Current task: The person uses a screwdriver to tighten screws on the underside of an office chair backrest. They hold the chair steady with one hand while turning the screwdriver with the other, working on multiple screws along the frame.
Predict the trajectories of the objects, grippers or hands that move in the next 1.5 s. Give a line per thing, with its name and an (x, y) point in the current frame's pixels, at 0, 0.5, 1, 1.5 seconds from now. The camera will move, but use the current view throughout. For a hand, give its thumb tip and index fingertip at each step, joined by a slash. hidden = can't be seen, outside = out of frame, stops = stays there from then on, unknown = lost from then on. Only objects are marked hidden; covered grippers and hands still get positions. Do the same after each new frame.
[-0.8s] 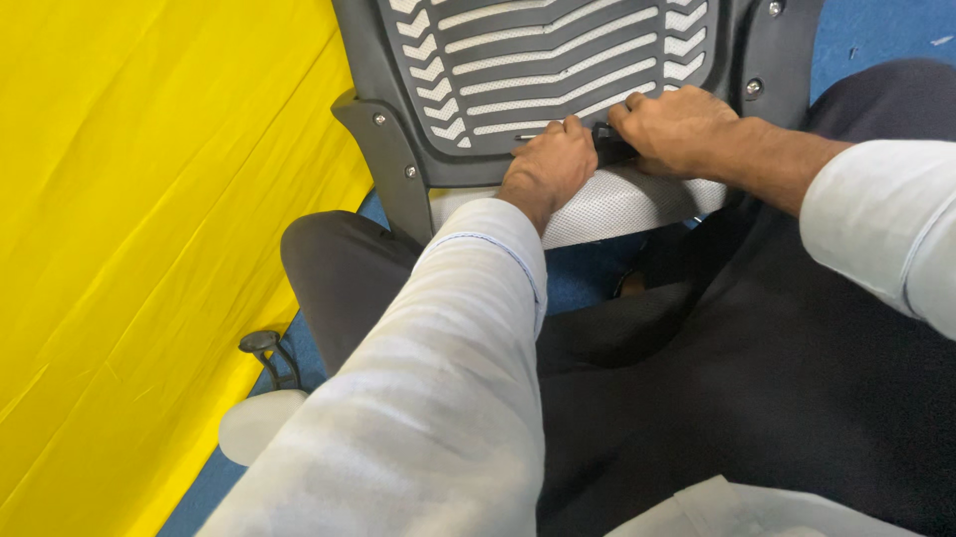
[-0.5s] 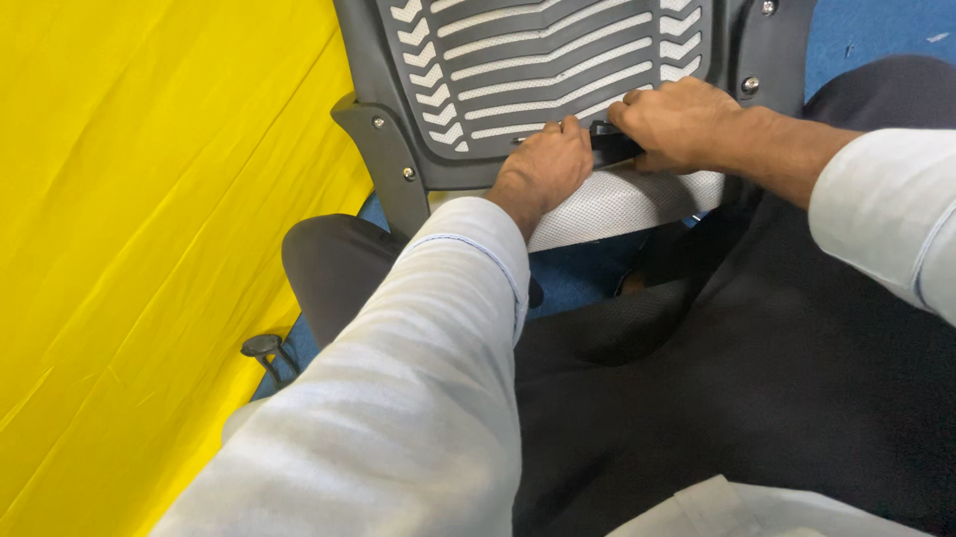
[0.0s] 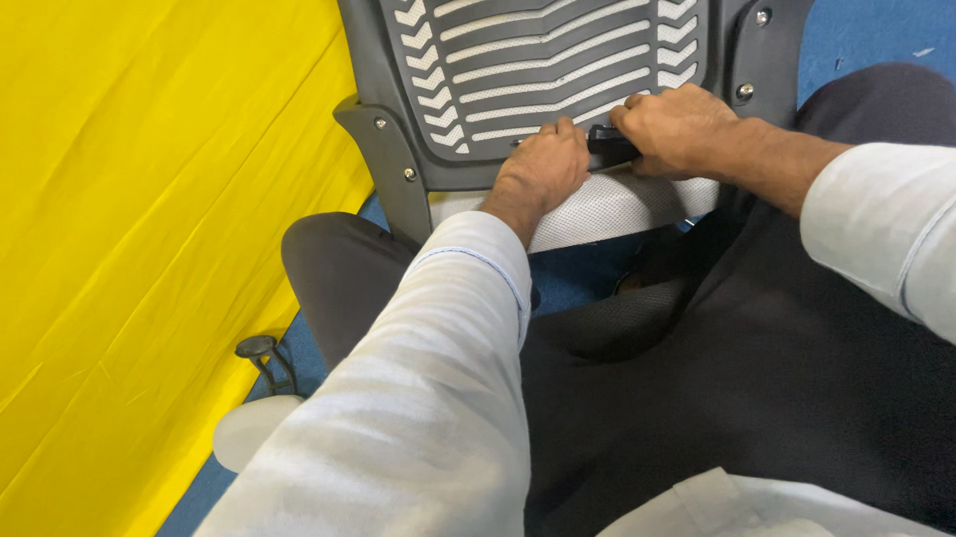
black-handled screwdriver: (600, 140) (603, 144) (671, 61) (765, 39)
left hand: (588, 175)/(566, 138) (592, 182)/(565, 138) (535, 162)/(519, 128) (464, 170)/(435, 131)
right hand: (634, 167)/(632, 123) (633, 168)/(626, 122) (688, 105)/(703, 82) (721, 29)/(723, 66)

